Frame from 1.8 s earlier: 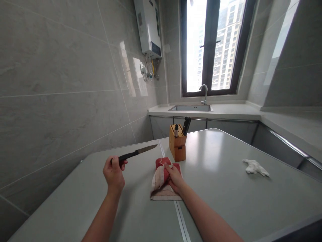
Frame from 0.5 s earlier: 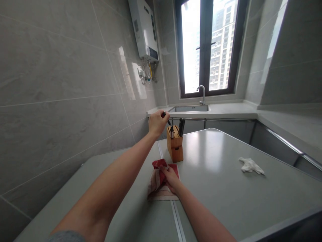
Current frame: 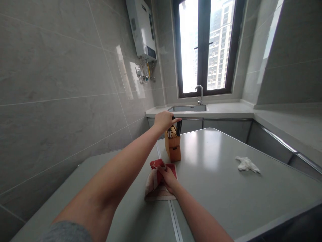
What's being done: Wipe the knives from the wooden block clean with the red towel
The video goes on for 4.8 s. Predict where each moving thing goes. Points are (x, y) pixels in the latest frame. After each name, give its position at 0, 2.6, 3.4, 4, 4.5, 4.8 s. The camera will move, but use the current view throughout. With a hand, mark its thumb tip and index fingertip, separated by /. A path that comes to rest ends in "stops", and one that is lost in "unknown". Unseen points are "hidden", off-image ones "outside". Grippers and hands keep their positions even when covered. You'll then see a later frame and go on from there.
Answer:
black-handled cleaver: (179, 128) (175, 111) (131, 153) (151, 166) (151, 168) (146, 163)
red and cream striped towel: (158, 181) (158, 181) (155, 181) (153, 186) (153, 187) (153, 184)
left hand: (181, 118)/(171, 121) (187, 73)/(179, 83) (117, 176)/(119, 174) (133, 184)/(132, 177) (139, 192)/(141, 184) (138, 188)/(138, 187)
right hand: (159, 166)/(157, 166) (158, 168)/(156, 169) (154, 176)/(154, 169) (155, 176)/(153, 172) (153, 175)/(151, 173) (155, 172)/(153, 169)

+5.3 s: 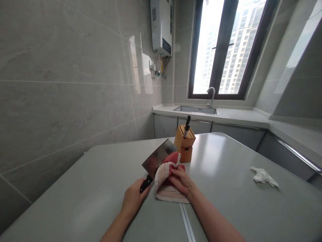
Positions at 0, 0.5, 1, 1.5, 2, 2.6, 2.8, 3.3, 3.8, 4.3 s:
black-handled cleaver: (156, 160) (158, 161) (160, 161) (160, 165) (168, 167) (166, 164) (161, 160) (166, 162) (167, 161) (168, 164)
red and cream striped towel: (168, 177) (167, 181) (166, 183) (168, 184) (164, 188) (163, 186) (166, 183) (163, 185) stops
left hand: (148, 186)/(148, 183) (149, 187)/(149, 184) (151, 187)/(150, 184) (150, 188)/(150, 185) (153, 194)/(153, 190) (152, 191)/(151, 186) (150, 188)/(149, 184) (152, 192)/(153, 187) stops
right hand: (172, 171)/(171, 162) (170, 170)/(170, 166) (170, 170)/(171, 165) (170, 171)/(170, 167) (165, 178)/(162, 170) (166, 173)/(164, 166) (169, 174)/(166, 166) (164, 174)/(161, 168) (167, 172)/(165, 166) (164, 175)/(162, 168)

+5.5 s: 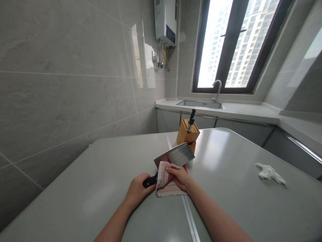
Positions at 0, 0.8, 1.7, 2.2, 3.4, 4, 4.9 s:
black-handled cleaver: (171, 158) (171, 158) (170, 157) (169, 158) (165, 164) stops
red and cream striped towel: (167, 179) (166, 179) (171, 176) (170, 176) hidden (180, 174) (180, 174)
left hand: (156, 184)/(152, 182) (155, 184)/(152, 182) (157, 184)/(153, 183) (156, 182)/(153, 183) (145, 174)/(145, 180) (146, 175)/(146, 180) (151, 180)/(150, 183)
right hand: (168, 170)/(166, 162) (167, 169)/(165, 162) (174, 160)/(173, 157) (174, 160)/(173, 157) unknown

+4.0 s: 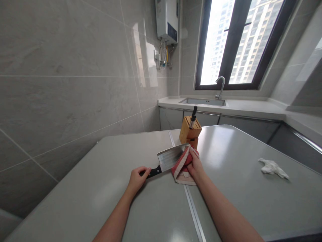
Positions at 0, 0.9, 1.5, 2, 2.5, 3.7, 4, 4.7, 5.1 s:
left hand: (151, 168)/(151, 174) (155, 173)/(154, 176) stops
right hand: (190, 149)/(189, 148) (189, 149)/(188, 148) (189, 148)/(188, 148) (190, 148)/(189, 148) (193, 148)/(191, 149) (192, 148)/(190, 148) (192, 148)/(190, 148) (186, 150)/(182, 149) (191, 148)/(186, 148)

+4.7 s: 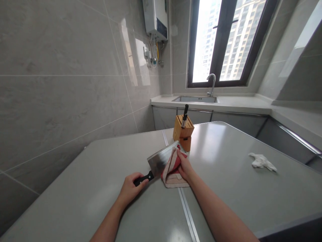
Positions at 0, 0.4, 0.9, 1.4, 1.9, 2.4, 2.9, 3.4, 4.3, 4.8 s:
black-handled cleaver: (160, 161) (160, 160) (158, 157) (159, 160) (161, 161) (161, 161) (164, 156) (167, 152) (167, 154) (167, 158)
red and cream striped towel: (173, 170) (175, 168) (172, 169) (172, 169) (174, 167) (175, 168) (169, 172) (165, 181) (168, 175) (174, 171)
left hand: (148, 179)/(145, 181) (147, 178)/(145, 179) (145, 176)/(143, 177) (147, 178)/(146, 178) (148, 180)/(147, 179) (149, 180)/(147, 180) (150, 182)/(150, 180) (156, 186)/(156, 181) (154, 184)/(154, 185) (153, 183)/(153, 184)
right hand: (178, 150)/(175, 149) (183, 148)/(179, 148) (179, 150)/(176, 148) (180, 149)/(177, 148) (184, 148)/(179, 148) (186, 148)/(180, 148) (171, 156)/(171, 150) (161, 170)/(160, 164) (170, 156)/(170, 153) (180, 149)/(179, 149)

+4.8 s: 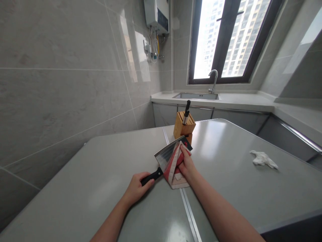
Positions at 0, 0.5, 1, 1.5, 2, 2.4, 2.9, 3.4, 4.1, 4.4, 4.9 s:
black-handled cleaver: (168, 155) (166, 155) (162, 149) (163, 146) (166, 148) (166, 148) (166, 149) (164, 147) (159, 145) (157, 144) (167, 149)
red and cream striped towel: (175, 168) (179, 167) (172, 168) (164, 175) (164, 175) (164, 176) (163, 176) (164, 175) (163, 174) (163, 174) (164, 177)
left hand: (154, 180)/(154, 180) (152, 178)/(152, 179) (149, 174)/(150, 175) (151, 174)/(153, 172) (154, 179)/(156, 176) (155, 181)/(159, 175) (153, 178)/(155, 176) (152, 176)/(151, 178) (151, 174)/(151, 176) (149, 173)/(149, 177) (154, 178)/(154, 180)
right hand: (181, 146)/(179, 146) (187, 144)/(184, 144) (175, 149)/(173, 148) (161, 169)/(159, 161) (160, 167)/(158, 162) (159, 168)/(158, 164) (159, 166)/(158, 164) (160, 167)/(159, 160) (160, 168)/(159, 160) (159, 171)/(158, 165) (159, 171)/(156, 165)

